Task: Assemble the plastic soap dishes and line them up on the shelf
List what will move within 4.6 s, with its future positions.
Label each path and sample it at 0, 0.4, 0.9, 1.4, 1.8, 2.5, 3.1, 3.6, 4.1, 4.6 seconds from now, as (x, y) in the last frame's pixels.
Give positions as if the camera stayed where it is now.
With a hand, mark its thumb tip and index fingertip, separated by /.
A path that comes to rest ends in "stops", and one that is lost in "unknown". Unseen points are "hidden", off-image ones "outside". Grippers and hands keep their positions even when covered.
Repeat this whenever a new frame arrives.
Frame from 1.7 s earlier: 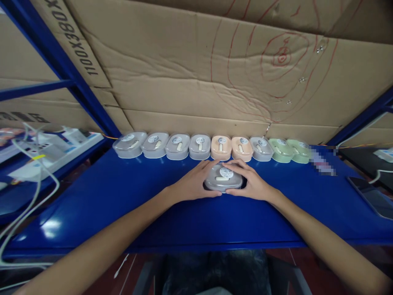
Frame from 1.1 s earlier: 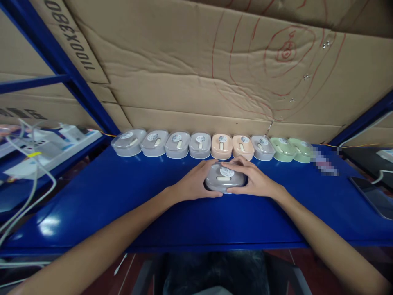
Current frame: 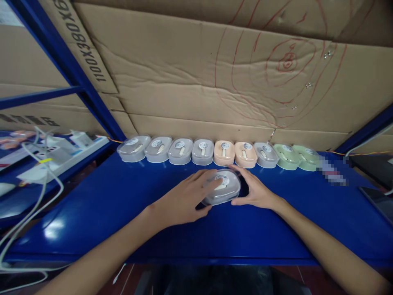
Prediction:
gray soap dish with clear lid: (222, 187) (133, 197) (125, 186) (117, 176) (118, 177) (114, 177) stops
clear lid with round sticker: (306, 155) (306, 155) (306, 155) (306, 155) (306, 155) (313, 160) (317, 163) (271, 191) (227, 190) (226, 184)
green slotted soap dish tray: (306, 158) (306, 158) (306, 158) (306, 158) (306, 158) (311, 164) (315, 168) (268, 194) (226, 193) (225, 188)
left hand: (208, 204)/(226, 183) (129, 213)/(129, 190) unknown
right hand: (230, 205)/(229, 165) (230, 196)/(228, 169) (229, 196)/(227, 173) unknown

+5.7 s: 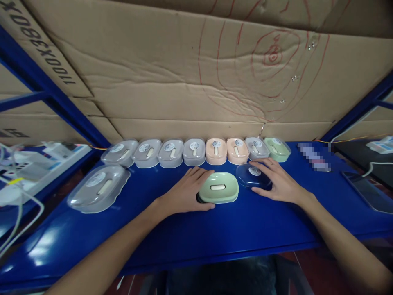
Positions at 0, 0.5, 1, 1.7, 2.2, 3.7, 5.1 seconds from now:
clear lid with round sticker: (253, 176) (260, 188) stops
green slotted soap dish tray: (219, 188) (220, 194) (220, 194) (224, 190) (238, 167) (236, 170) (217, 190)
cream soap dish base: (218, 189) (220, 192) (219, 191) (220, 197) (215, 182) (215, 182) (217, 188)
left hand: (214, 207)/(217, 175) (215, 209)/(218, 178) (218, 207)/(219, 172) (219, 205)/(214, 161) (216, 202)/(212, 163) (212, 197)/(211, 167) (215, 207)/(213, 160)
right hand: (253, 189)/(248, 163) (216, 212)/(210, 174) (217, 209)/(213, 170) (220, 191)/(221, 168) (250, 155)/(234, 150) (245, 165)/(231, 153) (217, 204)/(214, 173)

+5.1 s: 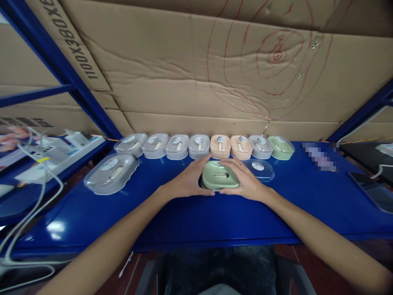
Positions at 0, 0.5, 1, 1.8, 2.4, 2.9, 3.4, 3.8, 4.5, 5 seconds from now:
left hand: (216, 197)/(216, 153) (218, 195)/(218, 157) (218, 194)/(221, 163) (216, 194)/(220, 164) (219, 193)/(221, 163) (221, 192)/(221, 160) stops
right hand: (219, 194)/(217, 165) (219, 194)/(216, 165) (218, 195)/(215, 165) (218, 194)/(215, 163) (218, 192)/(217, 162) (219, 191)/(217, 162) (219, 191)/(217, 163) (219, 191)/(216, 163) (224, 196)/(216, 163) (231, 189)/(220, 163)

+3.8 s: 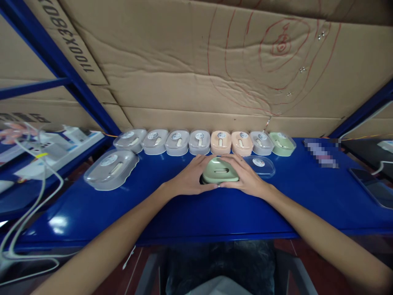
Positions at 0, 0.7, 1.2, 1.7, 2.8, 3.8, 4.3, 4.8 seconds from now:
right hand: (219, 187)/(217, 159) (224, 192)/(217, 159) (232, 185)/(221, 160) (232, 187)/(219, 162) (230, 188)/(218, 164) (229, 190)/(220, 163) (261, 183)/(256, 159) (259, 178)/(256, 157)

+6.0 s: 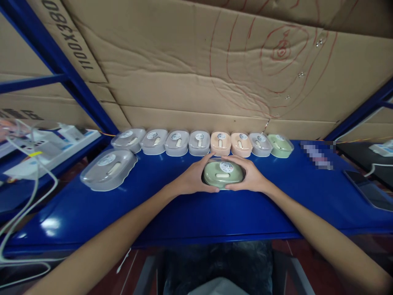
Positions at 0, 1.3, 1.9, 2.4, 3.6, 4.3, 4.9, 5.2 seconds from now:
clear lid with round sticker: (223, 171) (223, 173) (224, 173) (224, 173) (224, 173) (224, 173) (252, 180) (296, 177)
green slotted soap dish tray: (223, 175) (223, 176) (224, 176) (224, 176) (224, 176) (224, 176) (252, 183) (296, 180)
left hand: (221, 193)/(220, 152) (221, 194)/(223, 161) (221, 192)/(223, 162) (222, 193)/(223, 161) (222, 192)/(223, 163) (222, 193)/(224, 161) (221, 197)/(221, 155) (221, 195)/(221, 157)
right hand: (225, 190)/(221, 157) (224, 192)/(219, 160) (224, 192)/(220, 159) (225, 193)/(221, 158) (225, 193)/(221, 161) (225, 193)/(221, 162) (249, 197)/(251, 169) (288, 186)/(302, 171)

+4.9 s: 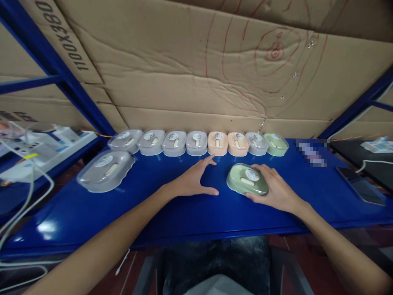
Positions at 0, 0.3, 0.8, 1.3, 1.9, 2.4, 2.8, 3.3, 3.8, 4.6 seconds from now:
clear lid with round sticker: (248, 178) (291, 175) (312, 170) (317, 171) (321, 172) (322, 173) (327, 174) stops
green slotted soap dish tray: (247, 180) (290, 177) (311, 172) (316, 173) (319, 175) (321, 175) (326, 177) stops
green soap dish with clear lid: (276, 144) (276, 144) (276, 144) (276, 144) (276, 144) (276, 144) (276, 144) (275, 144) (282, 155) (223, 178)
right hand: (246, 195)/(248, 167) (284, 183)/(297, 169) (302, 173)/(324, 168) (308, 172)/(329, 170) (311, 173)/(332, 173) (313, 175)/(337, 171) (314, 167)/(340, 160) (268, 154)/(278, 138) (276, 163)/(285, 154) (231, 193)/(230, 181)

